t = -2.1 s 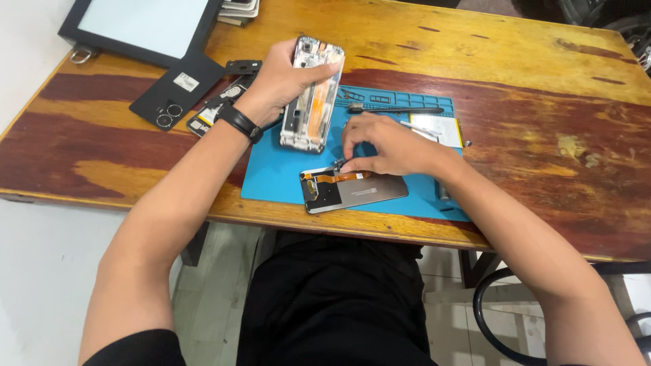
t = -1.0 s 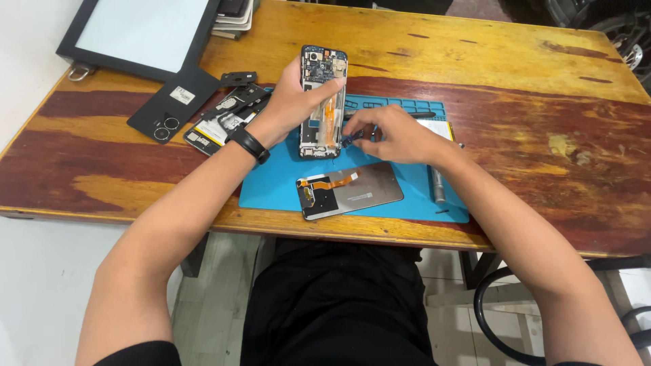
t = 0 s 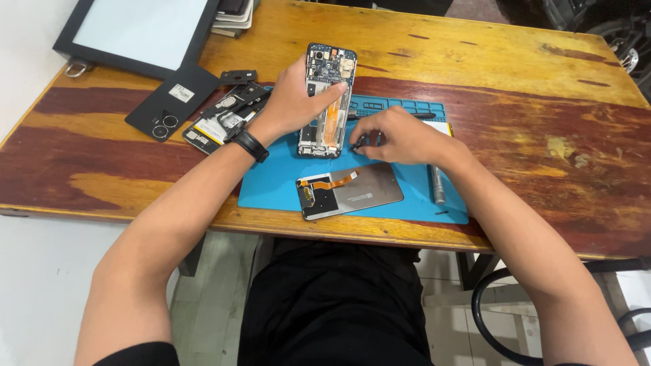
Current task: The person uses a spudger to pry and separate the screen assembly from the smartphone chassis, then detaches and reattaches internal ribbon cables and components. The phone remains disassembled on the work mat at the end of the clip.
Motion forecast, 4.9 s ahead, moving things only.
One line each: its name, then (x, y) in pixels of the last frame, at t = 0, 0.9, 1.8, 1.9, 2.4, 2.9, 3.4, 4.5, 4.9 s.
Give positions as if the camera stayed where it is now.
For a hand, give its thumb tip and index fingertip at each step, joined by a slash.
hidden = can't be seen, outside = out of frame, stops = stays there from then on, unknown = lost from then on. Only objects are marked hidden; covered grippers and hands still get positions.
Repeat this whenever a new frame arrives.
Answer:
open smartphone chassis: (325, 101) (329, 109) (327, 107) (322, 104) (320, 104) (321, 104) (322, 106) (326, 102) (330, 72)
small dark circuit board: (359, 144) (334, 147) (336, 157) (333, 155) (333, 154) (333, 152) (335, 151) (340, 148) (354, 124)
left hand: (343, 87)/(334, 68) (346, 94)/(335, 74) (340, 87)/(328, 67) (335, 83)/(323, 66) (332, 81)/(319, 67) (332, 83)/(318, 73) (333, 83)/(320, 72) (338, 81)/(328, 70) (338, 70)/(336, 64)
right hand: (363, 152)/(353, 142) (341, 158)/(335, 147) (337, 161)/(331, 153) (337, 162)/(335, 148) (337, 164)/(337, 152) (339, 161)/(342, 155) (338, 158)/(345, 145) (334, 156)/(357, 131) (357, 114)/(377, 96)

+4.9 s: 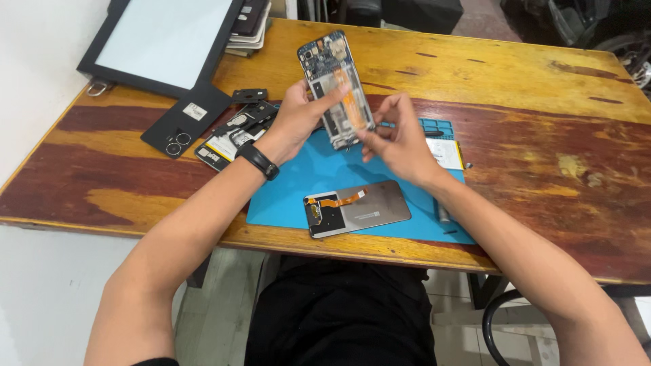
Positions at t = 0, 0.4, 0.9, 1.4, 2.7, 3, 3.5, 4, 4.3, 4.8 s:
open smartphone chassis: (337, 90) (340, 73) (335, 67) (336, 72) (337, 73) (338, 69) (339, 75) (339, 75) (339, 76) (332, 69)
small dark circuit board: (359, 141) (374, 117) (372, 100) (367, 102) (373, 109) (372, 106) (370, 110) (371, 107) (370, 110) (366, 106)
left hand: (345, 89)/(343, 82) (359, 119)/(340, 71) (357, 107)/(326, 49) (354, 106)/(318, 47) (362, 110)/(329, 52) (360, 111)/(326, 50) (356, 115)/(334, 60) (354, 116)/(321, 49) (351, 122)/(322, 54) (355, 116)/(328, 59)
right hand: (363, 132)/(383, 114) (375, 117)/(396, 109) (374, 107)/(375, 107) (385, 98)/(382, 104) (372, 115)/(375, 117) (373, 111)/(373, 116) (370, 113)/(371, 121) (374, 111)/(373, 118) (369, 113)/(371, 122) (370, 115)/(362, 112)

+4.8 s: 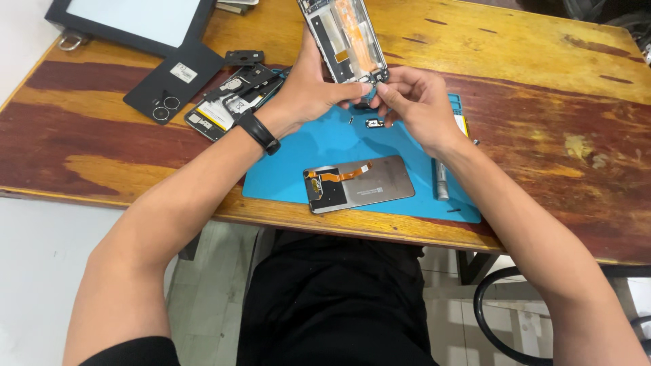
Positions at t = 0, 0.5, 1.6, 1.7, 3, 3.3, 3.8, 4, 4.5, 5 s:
open smartphone chassis: (342, 33) (345, 45) (349, 95) (343, 95) (359, 86) (359, 89) stops
small dark circuit board: (377, 77) hidden (392, 78) (384, 80) (391, 51) (392, 56) (394, 53) (396, 53) (392, 55) (387, 58)
left hand: (365, 88)/(337, 21) (364, 74)/(374, 69) (373, 85)/(358, 58) (377, 88)/(368, 67) (376, 68)/(374, 32) (378, 72)/(373, 42) (368, 66)/(381, 50) (380, 72)/(386, 54) (379, 70)/(376, 55) (378, 70)/(377, 60)
right hand: (382, 87)/(373, 83) (403, 69)/(391, 81) (390, 91)/(387, 79) (382, 95)/(380, 82) (398, 66)/(405, 51) (404, 64)/(407, 63) (395, 72)/(399, 69) (396, 73)/(400, 70) (395, 77)/(396, 73) (389, 79)/(392, 76)

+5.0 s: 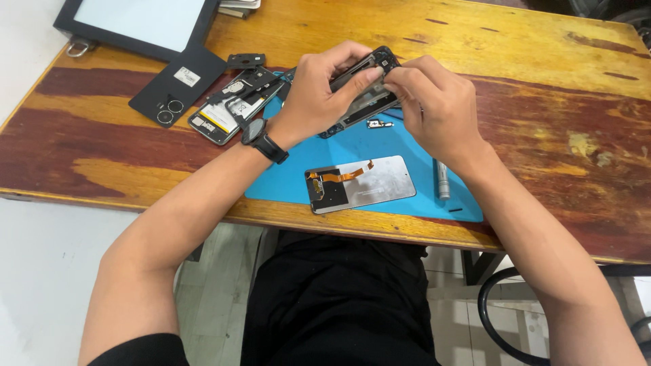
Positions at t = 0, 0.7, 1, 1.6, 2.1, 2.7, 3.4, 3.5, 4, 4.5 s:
open smartphone chassis: (359, 95) (357, 95) (359, 98) (365, 110) (363, 114) (360, 113) (352, 109) (353, 108) (358, 111) (360, 111)
small dark circuit board: (387, 62) (388, 61) (390, 65) (396, 67) (397, 71) (391, 67) (381, 61) (382, 58) (387, 62) (387, 64)
left hand: (377, 73)/(376, 63) (374, 74)/(377, 66) (377, 75)/(381, 63) (381, 78)/(392, 71) (384, 78)/(393, 73) (374, 75)/(381, 71) (369, 68)/(372, 64) (376, 68)/(379, 57) (373, 71)/(379, 48) (373, 73)/(377, 51)
right hand: (389, 83)/(392, 80) (390, 84)/(393, 80) (394, 79)/(403, 63) (391, 81)/(396, 74) (393, 81)/(398, 72) (390, 81)/(396, 56) (392, 78)/(393, 60) (393, 73)/(394, 58) (404, 77)/(395, 64) (404, 73)/(401, 65)

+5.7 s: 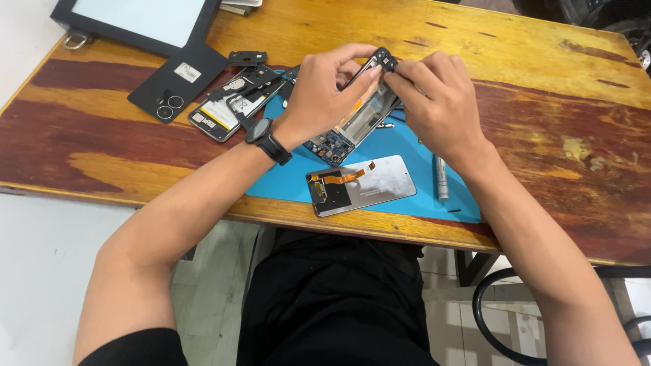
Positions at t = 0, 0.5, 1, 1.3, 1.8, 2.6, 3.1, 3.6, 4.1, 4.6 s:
open smartphone chassis: (356, 110) (356, 109) (356, 108) (355, 109) (353, 107) (354, 116) (336, 131) stops
small dark circuit board: (387, 61) (387, 59) (388, 59) (387, 59) (384, 58) (395, 74) (382, 94) (379, 100) (378, 100) (383, 98)
left hand: (378, 71)/(378, 49) (377, 69)/(373, 55) (379, 70)/(378, 53) (380, 76)/(377, 56) (377, 72)/(379, 71) (382, 90)/(388, 77) (368, 113)/(373, 98) (371, 118)/(366, 104) (369, 117)/(359, 109) (371, 124)/(370, 98)
right hand: (405, 86)/(390, 74) (400, 88)/(388, 72) (392, 86)/(390, 79) (390, 88)/(390, 78) (386, 90)/(383, 79) (387, 85)/(391, 68) (381, 104)/(380, 96) (377, 107)/(379, 105) (376, 108)/(375, 106) (379, 105)/(382, 104)

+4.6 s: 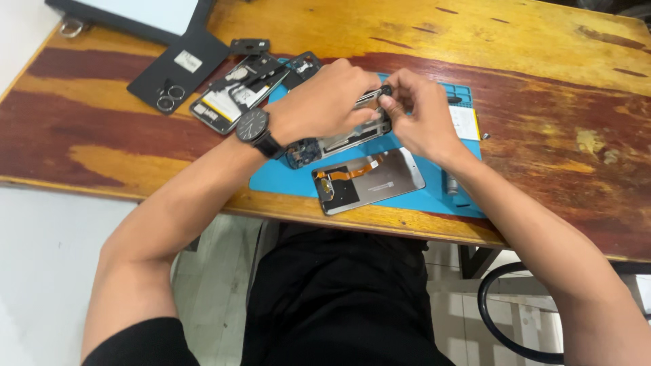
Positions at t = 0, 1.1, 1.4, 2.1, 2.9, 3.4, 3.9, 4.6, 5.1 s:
open smartphone chassis: (338, 129) (344, 130) (342, 132) (376, 102) (383, 98) (383, 93) (381, 100) stops
small dark circuit board: (386, 93) (386, 95) (385, 107) (402, 78) (409, 70) (412, 66) (408, 71) (406, 73) (408, 69)
left hand: (374, 119)/(372, 93) (382, 115)/(377, 103) (377, 116)/(374, 105) (391, 91)/(396, 78) (404, 89)/(389, 48) (398, 102)/(409, 81) (385, 92)/(403, 81) (386, 86)/(384, 77) (390, 87)/(387, 76)
right hand: (381, 99)/(384, 98) (380, 102)/(380, 103) (386, 91)/(379, 108) (400, 98)/(401, 77) (397, 94)/(405, 68) (398, 86)/(407, 58) (396, 92)/(401, 63) (392, 98)/(396, 73) (400, 80)/(397, 71)

